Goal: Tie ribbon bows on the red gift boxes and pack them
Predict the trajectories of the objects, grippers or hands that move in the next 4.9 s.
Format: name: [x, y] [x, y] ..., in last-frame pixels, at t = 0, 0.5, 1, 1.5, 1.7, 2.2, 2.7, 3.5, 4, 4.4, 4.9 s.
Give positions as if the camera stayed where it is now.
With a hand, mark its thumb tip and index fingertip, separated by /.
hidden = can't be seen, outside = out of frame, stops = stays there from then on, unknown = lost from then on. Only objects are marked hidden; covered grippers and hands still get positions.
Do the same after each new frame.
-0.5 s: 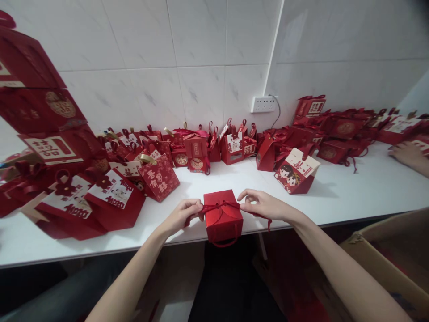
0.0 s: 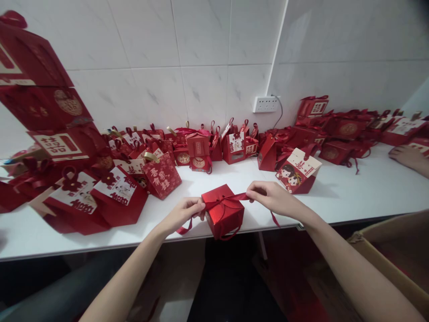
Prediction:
left hand: [206, 203]/[199, 216] [206, 205]/[197, 214] [212, 205]/[203, 215] [207, 211]/[208, 210] [209, 207]/[210, 207] [215, 194]/[211, 199] [218, 185]/[216, 186] [220, 198]/[219, 207] [220, 197]/[219, 197] stops
right hand: [244, 193]/[248, 200] [244, 202]/[250, 209] [230, 194]/[229, 200] [221, 195]/[217, 194] [220, 196]/[219, 188] [220, 197]/[214, 194] [223, 199]/[217, 200] [224, 196]/[222, 195] [225, 195]/[222, 196] [225, 194]/[222, 196] [229, 196]/[227, 199]

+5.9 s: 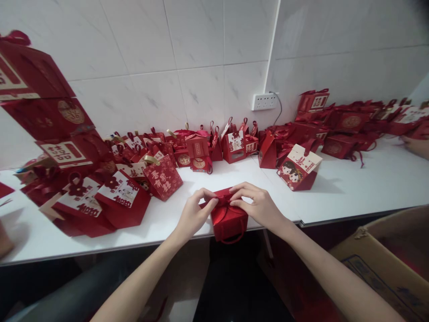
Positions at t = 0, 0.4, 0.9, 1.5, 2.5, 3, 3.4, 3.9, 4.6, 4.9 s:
red gift box with satin ribbon: [229, 216] [228, 215] [228, 214] [227, 213] [236, 223] [236, 222] [238, 220] [238, 221] [234, 220] [235, 218]
left hand: [216, 198]/[217, 201] [212, 208]/[214, 208] [212, 207]/[208, 215] [211, 204]/[209, 217] [218, 212]/[212, 226] [217, 216]/[219, 213] [217, 219]/[230, 211] [217, 221]/[231, 209] [213, 210]/[210, 219] [219, 212]/[212, 225]
right hand: [233, 199]/[230, 204] [242, 198]/[237, 203] [245, 192]/[250, 203] [234, 197]/[242, 206] [210, 204]/[208, 204] [210, 200]/[210, 202] [221, 180]/[222, 183] [240, 193]/[248, 199] [238, 207]/[254, 226] [240, 204]/[251, 216]

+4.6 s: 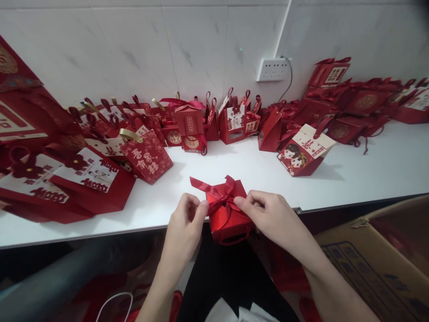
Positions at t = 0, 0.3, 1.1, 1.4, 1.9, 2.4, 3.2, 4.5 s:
red gift box with satin ribbon: [229, 211] [231, 209] [231, 208] [233, 212] [235, 214] [236, 211] [234, 211] [238, 209]
left hand: [205, 199]/[201, 209] [212, 201]/[204, 216] [213, 200]/[202, 211] [215, 199]/[209, 206] [215, 206]/[237, 198] [215, 204]/[235, 198] [216, 200]/[222, 175] [221, 201]/[210, 211]
right hand: [236, 198]/[253, 218] [238, 194]/[249, 206] [248, 175]/[253, 183] [208, 189]/[211, 193] [212, 181]/[213, 188] [257, 195]/[262, 213] [264, 167]/[262, 171] [259, 201]/[258, 205]

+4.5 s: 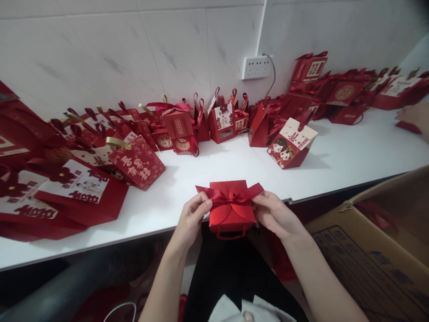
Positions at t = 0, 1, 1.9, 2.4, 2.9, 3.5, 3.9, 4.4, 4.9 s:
red gift box with satin ribbon: [231, 207] [211, 185] [211, 186] [211, 183] [213, 186] stops
left hand: [213, 200]/[204, 211] [176, 180]/[174, 173] [219, 205]/[222, 198] [200, 206]/[202, 214] [211, 176]/[208, 165] [211, 176]/[206, 166] [212, 176]/[207, 166] [212, 175]/[206, 166] [200, 167]/[199, 170]
right hand: [249, 197]/[250, 200] [257, 245]/[254, 249] [225, 190]/[222, 204] [210, 194]/[214, 204] [203, 203]/[215, 215] [200, 214]/[210, 225] [230, 169]/[233, 174] [226, 193]/[233, 208] [223, 157]/[233, 173]

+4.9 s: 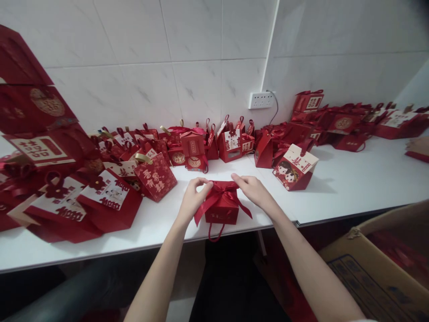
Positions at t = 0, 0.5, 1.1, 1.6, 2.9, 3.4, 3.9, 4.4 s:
red gift box with satin ribbon: [221, 202] [222, 203] [224, 208] [224, 212] [225, 209] [225, 208] [226, 207] [236, 203]
left hand: [212, 183]/[211, 185] [213, 184]/[207, 194] [207, 193]/[208, 201] [212, 191]/[208, 202] [228, 207]/[212, 182] [209, 192]/[206, 192] [215, 207]/[208, 204] [200, 228]/[195, 238]
right hand: [233, 175]/[242, 190] [231, 185]/[236, 197] [234, 190]/[237, 200] [215, 193]/[216, 194] [255, 191]/[255, 206] [240, 207]/[240, 182] [231, 224]/[240, 181] [247, 217]/[264, 181]

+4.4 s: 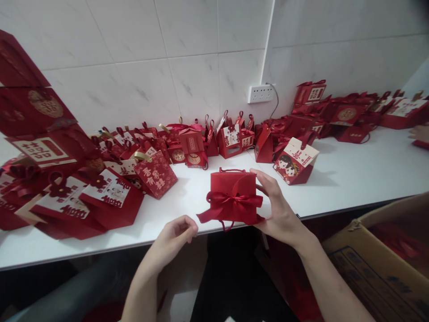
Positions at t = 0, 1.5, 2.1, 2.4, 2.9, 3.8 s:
red gift box with satin ribbon: [233, 198] [243, 204] [317, 188] [303, 198] [327, 219] outside
left hand: [199, 223]/[194, 232] [215, 203]/[210, 220] [238, 196]/[227, 210] [238, 190]/[235, 199] [292, 203]/[288, 208] [411, 283]/[423, 260]
right hand: [245, 211]/[259, 175] [248, 225]/[287, 182] [349, 182]/[316, 187] [326, 215]/[338, 175] [329, 246]/[410, 204] outside

